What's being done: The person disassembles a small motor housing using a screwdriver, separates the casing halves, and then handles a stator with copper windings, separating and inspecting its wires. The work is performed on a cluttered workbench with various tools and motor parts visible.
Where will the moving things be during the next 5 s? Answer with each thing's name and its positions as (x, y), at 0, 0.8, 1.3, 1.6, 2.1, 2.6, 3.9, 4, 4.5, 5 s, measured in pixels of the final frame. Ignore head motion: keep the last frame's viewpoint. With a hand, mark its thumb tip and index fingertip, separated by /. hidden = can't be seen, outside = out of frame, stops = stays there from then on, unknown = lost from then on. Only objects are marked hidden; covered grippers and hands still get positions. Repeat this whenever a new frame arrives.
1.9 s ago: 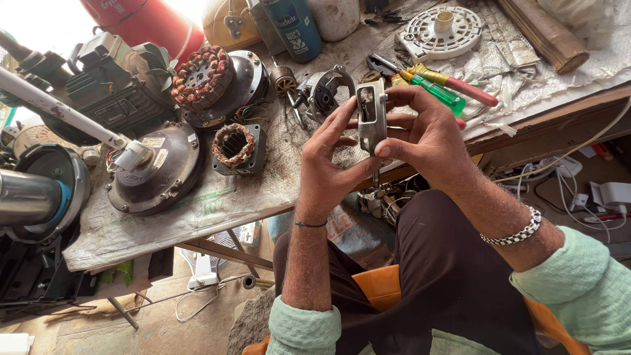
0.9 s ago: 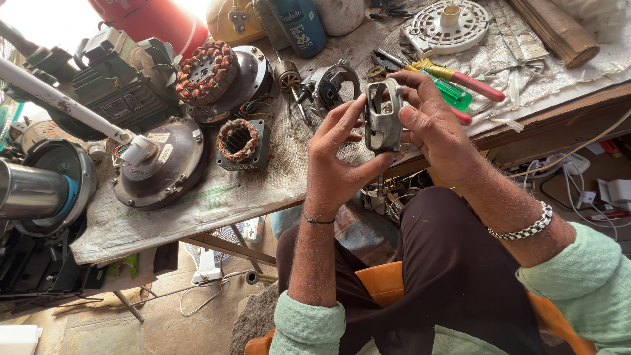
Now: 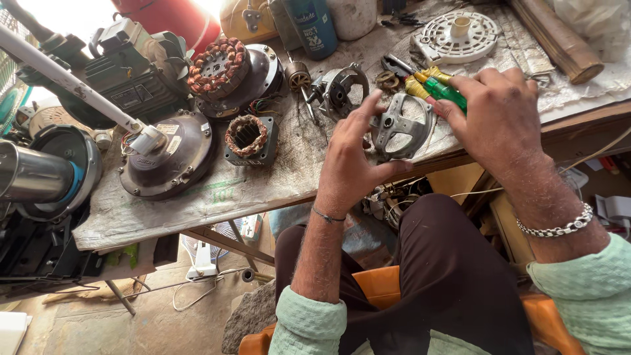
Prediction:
left hand: (410, 168)/(377, 90) (407, 168)/(393, 136) (408, 166)/(388, 125) (406, 168)/(391, 139) (409, 169)/(392, 122) (407, 171)/(386, 137) (387, 136)/(374, 133) (375, 129)/(373, 122) (400, 171)/(393, 133) (401, 163)/(391, 134)

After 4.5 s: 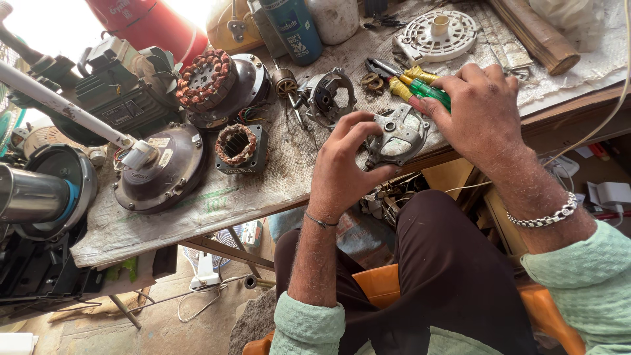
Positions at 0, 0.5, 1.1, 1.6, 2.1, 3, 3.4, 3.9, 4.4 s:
gray motor casing half with gearbox and rod: (397, 134) (398, 130) (348, 98) (342, 99) (342, 100) (347, 105) (350, 106) (354, 107) (363, 113)
green-handled screwdriver: (416, 87) (421, 87) (441, 90) (397, 137) (393, 135) (399, 145) (400, 149) (402, 153) (395, 143)
left hand: (391, 170)/(382, 133) (392, 162)/(380, 134) (334, 122)/(331, 113) (344, 127)/(327, 120) (347, 127)/(327, 119) (347, 131)/(331, 124) (350, 132)/(334, 125) (351, 131)/(337, 121) (358, 134)/(346, 126)
right hand: (426, 104)/(441, 86) (426, 96)/(444, 82) (441, 99)/(454, 77) (402, 152)/(406, 129) (406, 149)/(395, 133) (390, 161)/(400, 133) (391, 160)/(412, 151) (396, 168)/(414, 146) (403, 163)/(393, 141)

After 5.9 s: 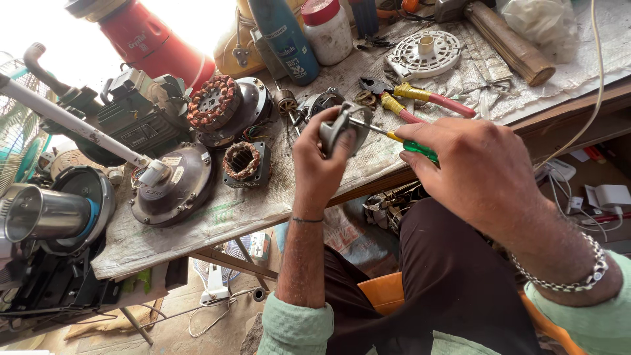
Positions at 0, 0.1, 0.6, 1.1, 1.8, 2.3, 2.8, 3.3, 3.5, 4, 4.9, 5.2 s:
gray motor casing half with gearbox and rod: (343, 129) (339, 123) (337, 124) (338, 127) (338, 126) (330, 125) (329, 126) (331, 119) (349, 129) (354, 124) (363, 128) (362, 127)
green-handled screwdriver: (406, 143) (405, 144) (415, 143) (408, 153) (419, 142) (400, 147) (390, 151) (423, 114) (414, 119) (410, 115) (408, 114) (405, 115)
left hand: (351, 130)/(342, 106) (341, 126)/(335, 108) (342, 121)/(336, 104) (335, 124)/(331, 112) (333, 122)/(330, 110) (326, 125)/(321, 116) (324, 126)/(319, 117) (332, 122)/(320, 102) (348, 134)/(340, 107) (354, 125)/(348, 109) (358, 128)/(358, 113) (359, 127)/(356, 113)
right hand: (404, 159)/(401, 134) (406, 160)/(402, 136) (404, 161)/(397, 135) (393, 166)/(393, 141) (407, 155)/(388, 134) (394, 162)/(379, 145) (390, 163)/(376, 146) (405, 138)/(423, 112) (383, 140)/(392, 106) (391, 131)/(396, 98) (414, 129)/(409, 86) (414, 131)/(412, 87)

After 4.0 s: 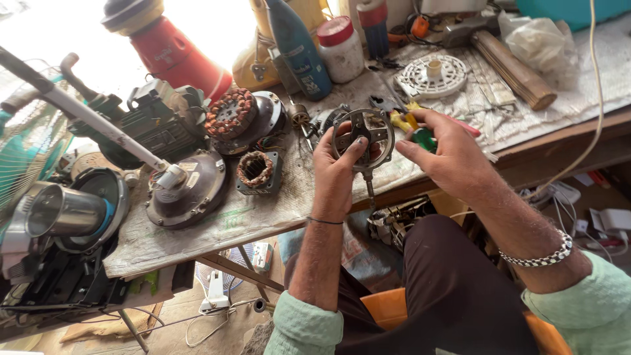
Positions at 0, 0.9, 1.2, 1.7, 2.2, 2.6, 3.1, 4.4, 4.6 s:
gray motor casing half with gearbox and rod: (363, 139) (371, 143) (370, 143) (375, 144) (381, 142) (386, 137) (397, 130) (395, 101) (390, 112)
green-handled screwdriver: (418, 132) (415, 132) (412, 133) (423, 118) (409, 114) (413, 119) (420, 129) stops
left hand: (363, 140)/(358, 125) (367, 144)/(367, 129) (367, 143)/(364, 129) (372, 144)/(369, 128) (376, 142)/(372, 126) (378, 143)/(378, 125) (381, 146)/(377, 116) (345, 156)/(329, 101) (348, 155)/(321, 104)
right hand: (399, 147)/(404, 116) (421, 146)/(417, 106) (421, 149)/(419, 106) (437, 132)/(430, 103) (428, 112)/(427, 94) (403, 112)/(407, 99) (391, 164)/(414, 91) (393, 130)/(416, 77) (389, 136)/(411, 85)

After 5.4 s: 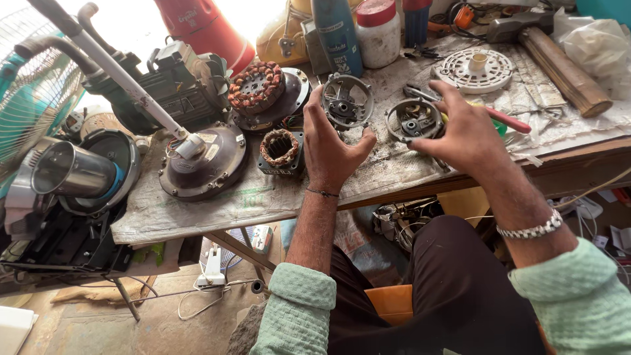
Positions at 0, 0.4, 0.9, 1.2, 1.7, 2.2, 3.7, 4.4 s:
gray motor casing half with gearbox and rod: (413, 120) (423, 96) (414, 106) stops
dark gray round motor casing half: (346, 101) (345, 102) (358, 112) (371, 117) (367, 122) (370, 121) (370, 121) (407, 58)
square stator with copper windings and wires: (282, 151) (282, 151) (282, 151) (282, 151) (282, 151) (282, 151) (339, 147) (355, 150)
left hand: (364, 130)/(321, 85) (364, 128)/(320, 86) (368, 142)/(343, 91) (367, 150)/(357, 96) (355, 143)/(351, 95) (337, 120)/(333, 86) (359, 160)/(295, 121) (378, 165)/(323, 118)
right hand: (413, 145)/(438, 79) (420, 117)/(445, 58) (412, 122)/(445, 72) (421, 122)/(442, 89) (420, 125)/(439, 99) (419, 124)/(437, 100) (411, 138)/(419, 107) (416, 49)/(428, 35)

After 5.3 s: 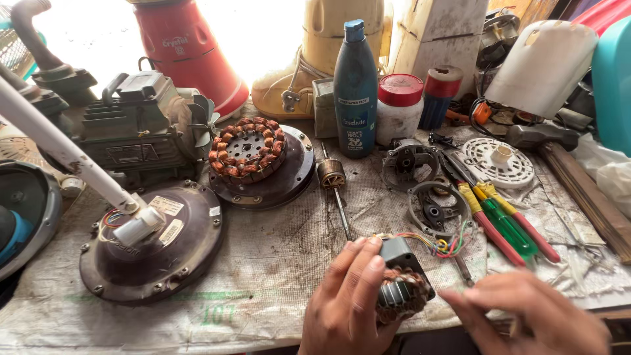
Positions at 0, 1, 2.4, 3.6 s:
square stator with copper windings and wires: (398, 279) (395, 286) (390, 294) (340, 255)
left hand: (412, 297)/(375, 260) (407, 304)/(371, 267) (381, 298)/(357, 245) (364, 270)/(314, 211)
right hand: (439, 293)/(456, 282) (423, 325)/(438, 303) (412, 338)/(408, 296) (335, 229)/(351, 232)

